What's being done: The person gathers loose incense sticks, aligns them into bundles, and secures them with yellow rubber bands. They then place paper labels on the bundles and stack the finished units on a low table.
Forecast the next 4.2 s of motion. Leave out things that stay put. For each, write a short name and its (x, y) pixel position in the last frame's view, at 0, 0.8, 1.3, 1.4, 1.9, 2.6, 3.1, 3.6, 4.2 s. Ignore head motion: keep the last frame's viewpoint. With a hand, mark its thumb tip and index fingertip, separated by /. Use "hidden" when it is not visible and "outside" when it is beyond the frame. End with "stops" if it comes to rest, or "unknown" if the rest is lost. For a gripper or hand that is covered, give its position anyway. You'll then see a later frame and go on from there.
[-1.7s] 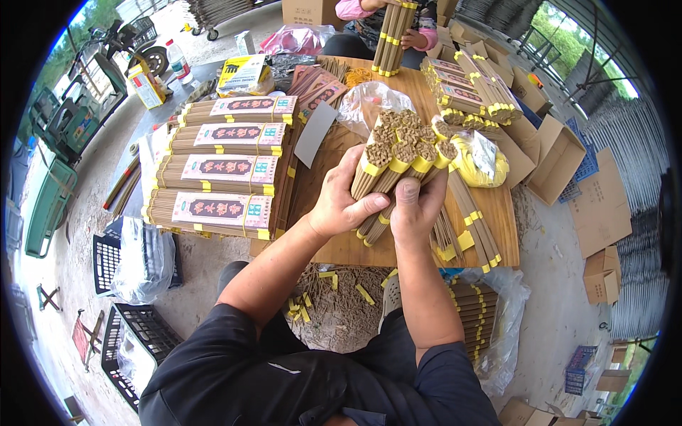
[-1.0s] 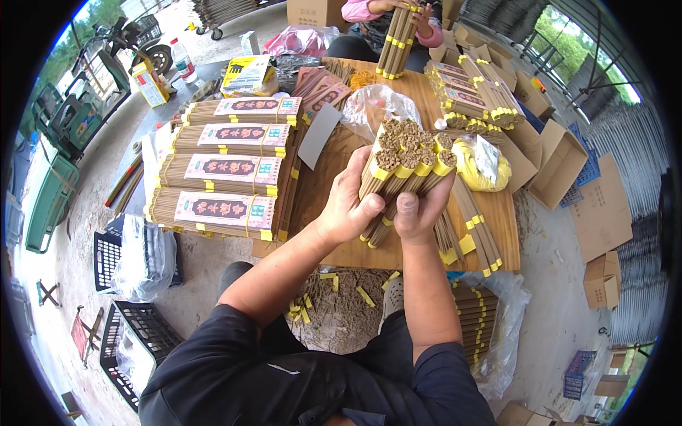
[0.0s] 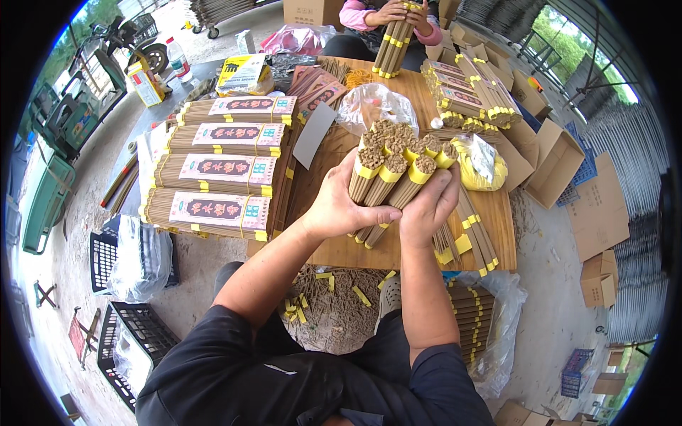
bunch of yellow-banded incense sticks: (394, 179) (388, 176) (387, 173) (386, 172) (384, 171) (401, 172) (389, 173) (382, 173) (394, 173)
left hand: (400, 219)/(383, 151) (401, 214)/(386, 151) (377, 184)/(369, 133) (381, 185)/(368, 135) (397, 204)/(385, 149) (398, 227)/(381, 151) (394, 203)/(379, 143) (388, 216)/(379, 146) (385, 237)/(380, 169)
right hand: (444, 171)/(433, 150) (444, 155)/(416, 130) (411, 182)/(423, 131) (408, 175)/(421, 127) (390, 173)/(414, 125) (390, 195)/(411, 144) (396, 194)/(405, 134) (375, 190)/(384, 138) (386, 179)/(405, 136)

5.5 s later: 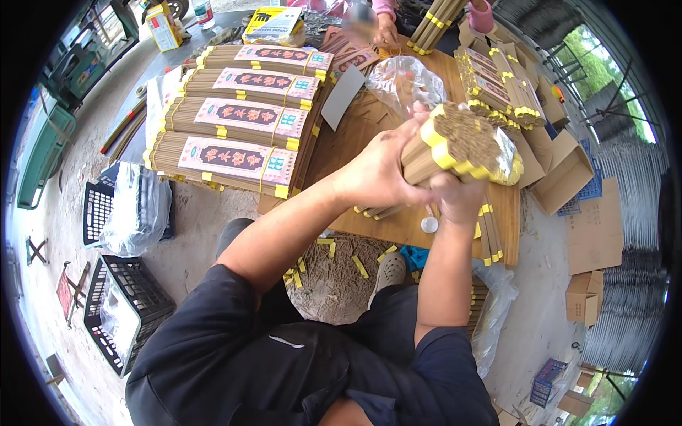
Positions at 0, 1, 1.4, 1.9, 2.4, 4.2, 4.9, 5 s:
bunch of yellow-banded incense sticks: (439, 154) (423, 149) (394, 136) (397, 146) (410, 150) (385, 143) (389, 144) (400, 146)
left hand: (435, 200)/(435, 120) (425, 190)/(427, 138) (405, 196)/(408, 154) (413, 192)/(416, 148) (419, 195)/(424, 147) (400, 193)/(403, 140) (406, 194)/(409, 141) (412, 193)/(417, 145)
right hand: (438, 181)/(446, 116) (465, 174)/(445, 107) (407, 85)/(403, 88) (426, 32)/(418, 34) (477, 161)/(481, 135) (434, 106)/(436, 103) (419, 90)/(421, 87) (431, 87)/(434, 87)

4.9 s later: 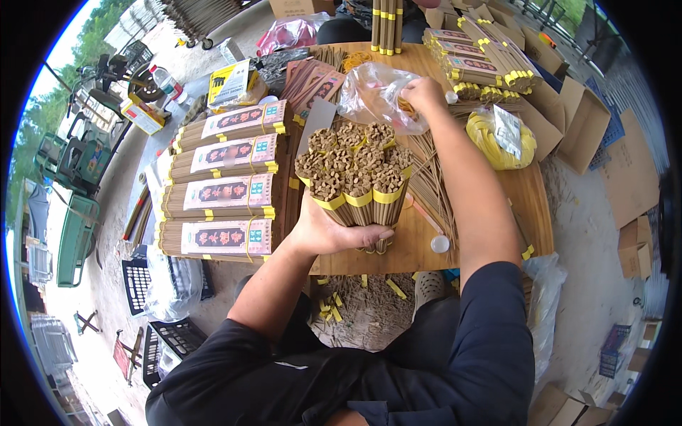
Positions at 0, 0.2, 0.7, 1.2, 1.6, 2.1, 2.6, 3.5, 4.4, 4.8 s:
bunch of yellow-banded incense sticks: (356, 185) (366, 184) (363, 181) (372, 184) (372, 183) (364, 179) (391, 183) (386, 185) (387, 192) (371, 226)
left hand: (388, 235)/(380, 172) (392, 234)/(388, 175) (392, 234)/(383, 167) (394, 236)/(384, 165) (393, 234)/(379, 162) (391, 231)/(383, 165) (403, 238)/(394, 164) (407, 231)/(393, 149) (418, 227)/(390, 133) (415, 234)/(351, 92)
right hand: (402, 93)/(404, 90) (413, 86)/(417, 84) (428, 92)/(426, 94) (402, 132)/(395, 119) (377, 127)/(370, 115) (384, 89)/(380, 83) (489, 133)/(481, 128) (430, 236)/(437, 92) (490, 177)/(452, 132) (512, 213)/(461, 104)

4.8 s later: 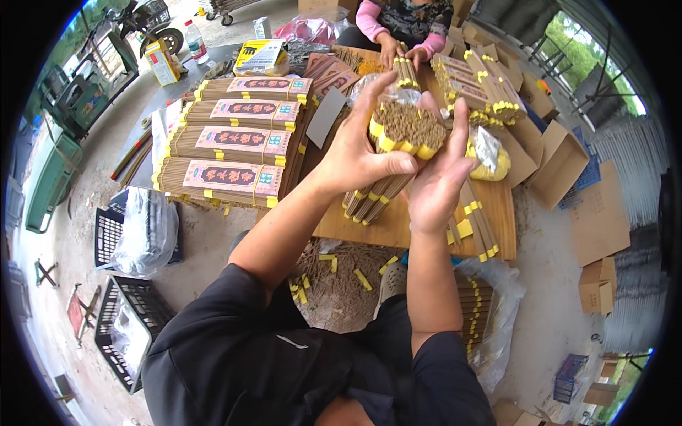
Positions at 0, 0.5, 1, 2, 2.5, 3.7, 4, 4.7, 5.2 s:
bunch of yellow-banded incense sticks: (394, 154) (402, 157) (402, 155) (358, 192) (358, 196) (352, 199) stops
pink printed paper label: hidden hidden hidden hidden hidden (354, 122) (367, 184) (351, 209) (369, 213)
left hand: (418, 174)/(387, 77) (395, 148)/(394, 111) (382, 206)/(376, 162) (367, 194)/(343, 213) (354, 204)/(336, 217) (353, 189)/(344, 179) (351, 172)/(352, 169) (340, 208)/(331, 203) (352, 232)/(349, 204)
right hand: (486, 163)/(457, 101) (437, 153)/(423, 118) (388, 193)/(393, 160) (371, 177)/(378, 199) (374, 201)/(376, 215) (370, 148)/(376, 141) (395, 213)/(394, 208) (413, 168)/(418, 188) (390, 201)/(398, 195)

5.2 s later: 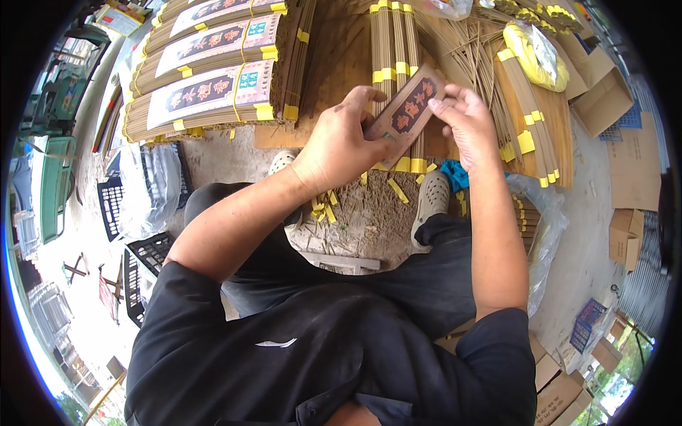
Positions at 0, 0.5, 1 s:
pink printed paper label: (407, 113) (405, 99) (404, 103)
left hand: (386, 140)/(378, 102) (397, 153)/(392, 142) (399, 165)/(392, 150)
right hand: (435, 97)/(444, 91) (420, 78)/(435, 53) (415, 83)/(432, 59)

